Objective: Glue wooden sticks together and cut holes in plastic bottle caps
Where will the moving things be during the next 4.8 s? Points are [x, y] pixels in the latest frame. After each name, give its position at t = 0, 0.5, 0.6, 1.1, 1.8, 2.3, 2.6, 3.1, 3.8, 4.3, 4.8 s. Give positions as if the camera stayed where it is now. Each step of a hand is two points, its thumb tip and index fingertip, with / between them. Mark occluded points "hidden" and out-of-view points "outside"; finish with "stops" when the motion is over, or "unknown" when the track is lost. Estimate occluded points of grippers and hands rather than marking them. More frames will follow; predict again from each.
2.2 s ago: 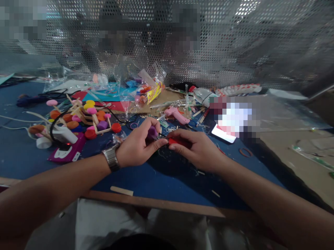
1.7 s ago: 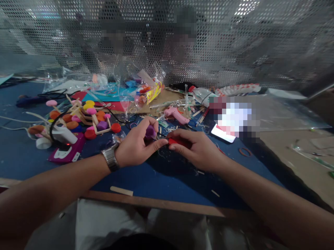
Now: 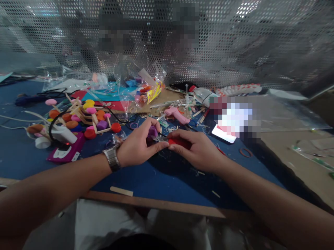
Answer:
left hand: [171, 145]/[159, 132] [171, 144]/[159, 134] [171, 143]/[159, 134] [172, 143]/[160, 131] [166, 137]/[162, 126] [166, 135]/[159, 129] [165, 137]/[161, 131] [164, 133]/[159, 130] stops
right hand: [167, 145]/[166, 141] [167, 146]/[167, 140] [167, 146]/[167, 139] [169, 143]/[167, 138] [178, 131]/[179, 150] [176, 133]/[181, 149] [174, 136]/[178, 150] [172, 135]/[181, 152] [171, 137]/[177, 154] [171, 136]/[179, 153] [172, 135]/[177, 151]

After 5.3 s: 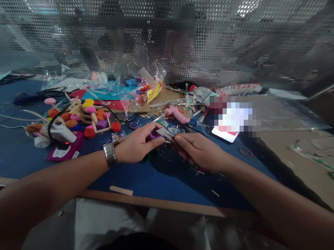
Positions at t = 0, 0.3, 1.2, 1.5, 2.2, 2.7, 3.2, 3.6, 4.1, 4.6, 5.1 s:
red and black utility knife: [176, 144] [179, 147] [180, 149] [181, 149] [181, 147] [182, 148] [182, 147] [182, 149] [183, 153] stops
purple bottle cap: [155, 134] [153, 131] [156, 133] [155, 130] [157, 128] [157, 127] [155, 124] [157, 127] [156, 127] [155, 124] [157, 126]
left hand: [166, 139]/[164, 134] [165, 137]/[162, 133] [165, 137]/[165, 132] [164, 134]/[165, 128] [163, 132]/[166, 126] [164, 129]/[165, 126] [163, 125]/[165, 125] [165, 130]/[166, 127] [165, 126]/[166, 126] [162, 125]/[164, 123] [165, 129]/[166, 124]
right hand: [172, 136]/[181, 153] [170, 138]/[176, 155] [171, 137]/[175, 154] [171, 136]/[174, 153] [171, 134]/[176, 150] [171, 135]/[176, 152] [171, 134]/[176, 150] [171, 135]/[175, 152] stops

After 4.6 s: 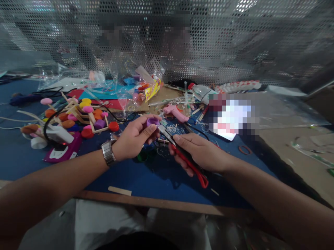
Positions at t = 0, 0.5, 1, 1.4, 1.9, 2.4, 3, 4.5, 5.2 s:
left hand: [160, 124]/[163, 122] [163, 128]/[164, 123] [160, 123]/[160, 119] [163, 128]/[164, 123] [163, 129]/[162, 121] [162, 128]/[162, 121] [160, 125]/[160, 118] [159, 124]/[159, 118] [164, 131]/[156, 121]

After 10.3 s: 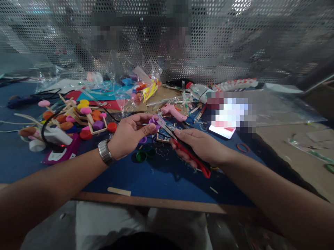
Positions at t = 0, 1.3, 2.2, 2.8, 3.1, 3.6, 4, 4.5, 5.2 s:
red and black utility knife: [185, 148] [183, 151] [183, 151] [183, 145] [182, 141] [187, 138] [197, 134] [191, 126] [185, 128]
purple bottle cap: [154, 124] [153, 124] [152, 123] [155, 128] [156, 132] [156, 141] [152, 138] [150, 136] [148, 133]
left hand: [161, 125]/[158, 118] [162, 127]/[156, 120] [164, 132]/[149, 122] [165, 130]/[156, 128] [164, 128]/[160, 132] [165, 136]/[163, 138] [158, 120]/[155, 131] [151, 128]/[156, 131] [147, 136]/[158, 131]
right hand: [169, 129]/[174, 147] [169, 132]/[172, 150] [169, 131]/[171, 150] [168, 127]/[172, 144] [166, 135]/[170, 136] [171, 132]/[174, 135] [185, 130]/[189, 137] [169, 126]/[178, 132] [168, 136]/[174, 135]

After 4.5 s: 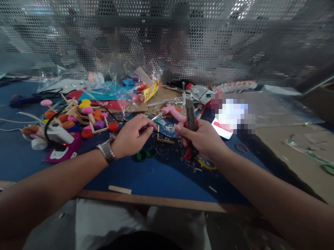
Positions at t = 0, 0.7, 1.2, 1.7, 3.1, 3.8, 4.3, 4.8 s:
red and black utility knife: [192, 126] [186, 128] [183, 130] [175, 160] [189, 135] [178, 140] [175, 145] [175, 147]
green bottle cap: [151, 152] [151, 152] [151, 152] [151, 152] [161, 139] [152, 122] [153, 131] [152, 134]
left hand: [152, 128]/[156, 131] [148, 136]/[159, 131] [150, 136]/[156, 136] [151, 137]/[155, 136] [166, 147]/[168, 136] [156, 129]/[159, 117] [165, 147]/[162, 134] [166, 146]/[158, 138]
right hand: [170, 126]/[178, 132] [168, 135]/[174, 135] [168, 139]/[171, 139] [174, 164]/[165, 170] [170, 144]/[168, 145] [167, 139]/[171, 148] [162, 148]/[165, 149] [161, 151]/[169, 155]

